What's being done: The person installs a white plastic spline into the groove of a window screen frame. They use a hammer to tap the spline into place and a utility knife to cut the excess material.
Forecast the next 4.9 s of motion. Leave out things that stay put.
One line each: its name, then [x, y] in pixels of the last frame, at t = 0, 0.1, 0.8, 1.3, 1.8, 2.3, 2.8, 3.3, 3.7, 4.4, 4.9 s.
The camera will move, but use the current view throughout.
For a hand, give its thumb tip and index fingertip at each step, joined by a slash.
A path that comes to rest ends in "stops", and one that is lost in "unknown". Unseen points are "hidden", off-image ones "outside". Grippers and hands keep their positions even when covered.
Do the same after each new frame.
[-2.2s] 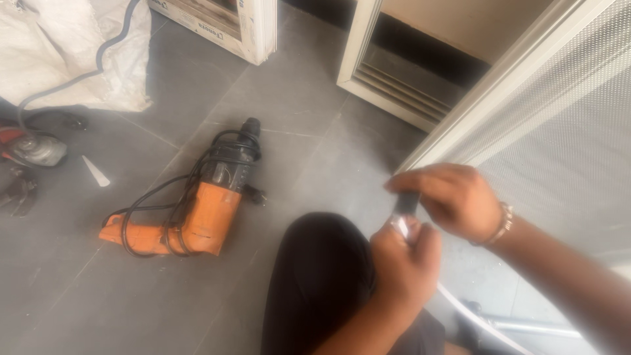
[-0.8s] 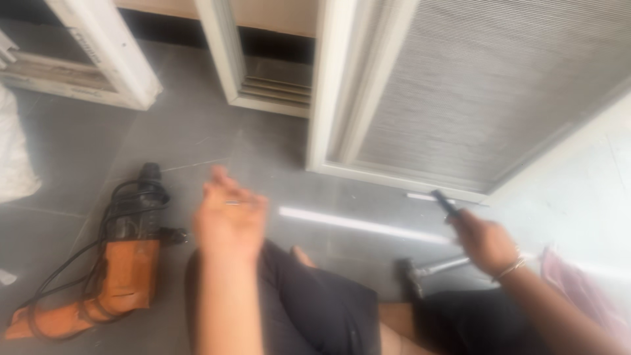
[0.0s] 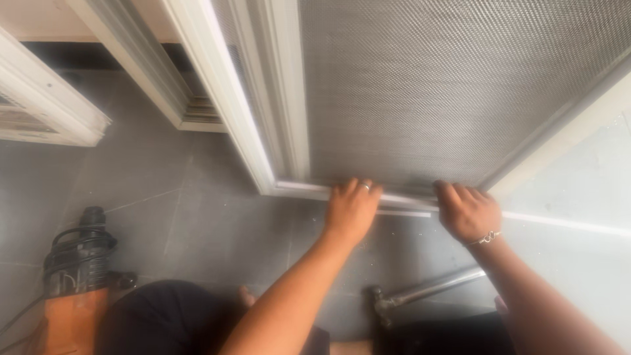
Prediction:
blue cutting blade: [437, 187] [435, 188] [460, 183] [446, 182] [447, 191] [507, 207] [467, 218] [472, 217] [478, 220] [461, 244] [530, 212]
white plastic spline strip: [439, 206] [439, 208] [454, 201] [454, 200] [467, 207] [495, 212] [487, 212] [489, 213] [502, 213] [499, 215] [466, 221]
left hand: [369, 199]/[375, 189] [364, 201]/[368, 193] [383, 207]/[379, 205] [397, 201]/[398, 191] [399, 204]/[396, 197] [394, 203]/[391, 201] [389, 206]/[392, 198] [384, 206]/[390, 196] [387, 204]/[388, 197] [389, 203]/[387, 201] [369, 218]/[371, 209]
right hand: [443, 187]/[440, 185] [440, 188]/[438, 186] [474, 190]/[471, 183] [462, 192]/[456, 183] [459, 193]/[455, 186] [503, 223]/[499, 219] [469, 231]/[469, 237] [473, 230]/[472, 235] [480, 234]/[479, 241] [470, 254]/[466, 258] [507, 220]/[495, 217]

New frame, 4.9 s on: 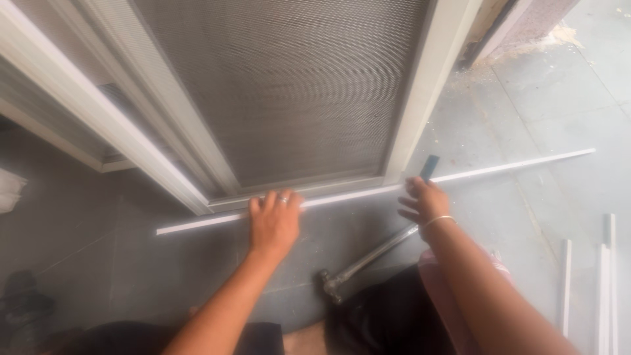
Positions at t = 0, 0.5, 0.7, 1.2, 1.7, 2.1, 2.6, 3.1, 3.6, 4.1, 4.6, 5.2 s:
blue cutting blade: [429, 169] [347, 192] [326, 213] [304, 238] [301, 242] [302, 240] [302, 238] [301, 233] [305, 239] [304, 236] stops
white plastic spline strip: [380, 189] [316, 221] [319, 228] stops
left hand: [297, 209]/[297, 200] [271, 240]/[268, 238] [281, 244]/[282, 240] [297, 239]/[295, 244] stops
right hand: [413, 180]/[406, 181] [340, 203]/[334, 206] [328, 226]/[331, 226] [312, 250]/[320, 251] [309, 255]/[316, 257] [310, 255]/[315, 257] [312, 254]/[315, 255] [313, 254]/[317, 255] [310, 253]/[315, 255] [312, 251]/[315, 252] stops

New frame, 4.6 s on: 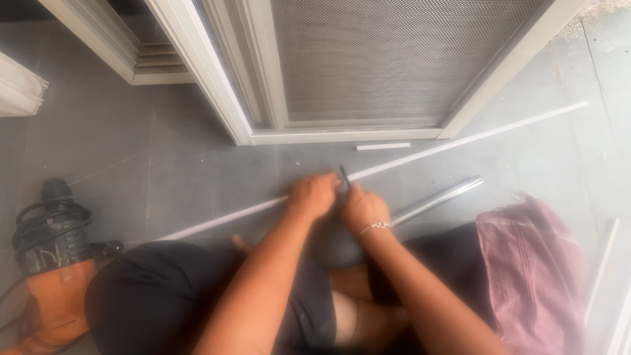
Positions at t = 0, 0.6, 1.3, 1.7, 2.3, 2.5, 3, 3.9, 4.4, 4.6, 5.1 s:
blue cutting blade: [345, 177] [344, 179] [348, 177] [356, 199] [356, 199] [356, 199] [356, 199] [356, 199] [356, 199] [356, 199] [352, 191]
white plastic spline strip: [365, 173] [367, 175] [369, 174] [369, 151] [355, 99] [343, 87] [220, 28] [267, 156] [231, 188] [228, 189] [244, 208]
second white plastic spline strip: hidden hidden hidden hidden hidden hidden [518, 102] [340, 150] [291, 181] [283, 180] [295, 182]
left hand: [338, 183]/[333, 186] [337, 181]/[333, 184] [335, 183]/[333, 183] [333, 164]/[327, 157] [293, 120]/[291, 104] [276, 109]/[276, 92] [226, 41]/[258, 14] [122, 133]/[57, 132] [320, 188]/[316, 167] [326, 192]/[311, 169] [322, 187]/[313, 173]
right hand: [357, 200]/[359, 201] [355, 197]/[356, 197] [351, 191]/[355, 193] [377, 187]/[390, 167] [396, 103]/[386, 85] [387, 91]/[376, 70] [353, 60]/[340, 3] [341, 159]/[343, 149] [383, 156]/[388, 156] [378, 180]/[387, 177] [363, 198]/[370, 196]

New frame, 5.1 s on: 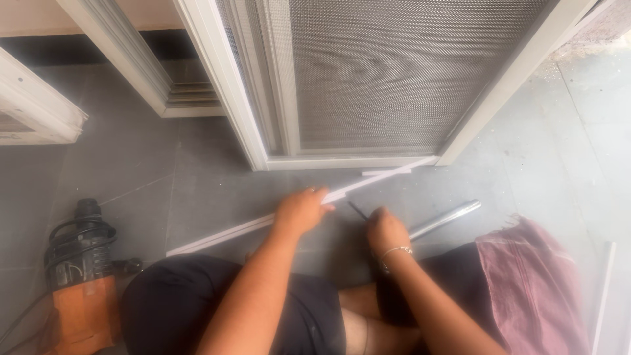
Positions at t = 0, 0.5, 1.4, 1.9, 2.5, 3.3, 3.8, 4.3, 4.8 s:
blue cutting blade: [359, 212] [347, 202] [340, 203] [343, 210] [344, 209] [380, 188] [355, 215] stops
white plastic spline strip: [258, 227] [251, 223] [246, 230] [246, 231] [246, 231] [246, 220] [254, 207] [254, 207] [275, 206]
second white plastic spline strip: [306, 203] [298, 210] [291, 215] [293, 215] [294, 215] [295, 206] [318, 195] [312, 185] [276, 209]
left hand: [331, 207]/[322, 195] [334, 209]/[326, 203] [331, 207]/[324, 204] [329, 207]/[323, 205] [331, 208]/[324, 204] [341, 201]/[333, 192] [347, 197]/[343, 184] [339, 187]/[334, 173] [341, 189]/[350, 181]
right hand: [369, 219]/[375, 217] [351, 216]/[354, 217] [347, 219]/[349, 219] [346, 217]/[348, 218] [348, 220]/[350, 218] [381, 209]/[382, 202] [366, 193]/[365, 188] [360, 182]/[365, 178] [358, 187]/[356, 191]

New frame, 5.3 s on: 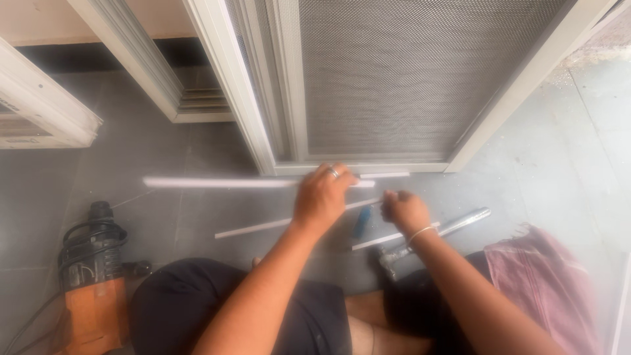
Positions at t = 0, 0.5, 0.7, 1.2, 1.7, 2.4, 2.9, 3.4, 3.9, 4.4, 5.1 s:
white plastic spline strip: [260, 183] [375, 162] [372, 154] [364, 160] [367, 160] [366, 163] [365, 162] stops
white-framed mesh window screen: [380, 74] [380, 74] [380, 74] [380, 74] [380, 74] [380, 74] [380, 74] [380, 74] [380, 74] [380, 74] [386, 45]
left hand: [346, 185]/[352, 179] [292, 165]/[288, 171] [267, 164]/[272, 167] [278, 171]/[246, 165] [275, 169]/[248, 170] [274, 172]/[250, 172] [279, 170]/[246, 170] [279, 173]/[249, 172] [286, 170]/[251, 172] [278, 166]/[253, 166] [275, 173]/[253, 166]
right hand: [387, 193]/[387, 205] [464, 169]/[466, 169] [456, 163]/[450, 165] [453, 159]/[443, 165] [418, 196]/[413, 175] [426, 178]/[414, 166] [422, 165]/[413, 175] [425, 166]/[417, 172] [368, 182]/[365, 170] [381, 176]/[371, 169] [440, 179]/[432, 167]

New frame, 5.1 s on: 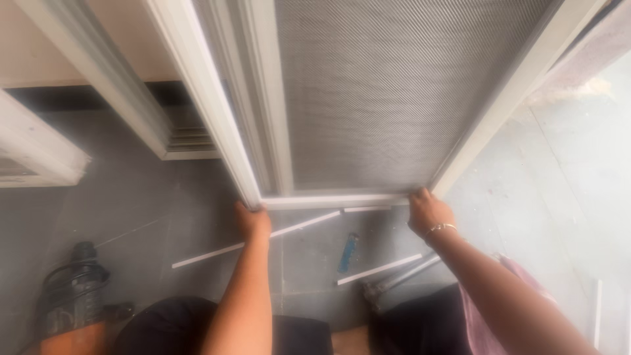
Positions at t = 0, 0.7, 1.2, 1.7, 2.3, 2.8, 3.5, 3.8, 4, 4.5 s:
blue cutting blade: [348, 253] [348, 253] [348, 253] [348, 253] [348, 253] [348, 253] [342, 259] [306, 213] [275, 192] [259, 192]
white plastic spline strip: [341, 200] outside outside hidden hidden hidden hidden hidden hidden hidden
white-framed mesh window screen: [360, 94] [356, 55] [512, 129] [400, 101] [354, 89] [355, 107] [358, 116] [366, 111] [366, 113] [361, 116]
left hand: [261, 207]/[238, 200] [224, 93]/[217, 96] [476, 11]/outside [294, 256]/[244, 219] [233, 170]/[217, 164] [261, 240]/[256, 229] [255, 215]/[238, 209] [267, 209]/[239, 200] [268, 207]/[243, 202] [267, 207]/[248, 203]
right hand: [420, 211]/[412, 199] [434, 115]/[438, 97] unknown

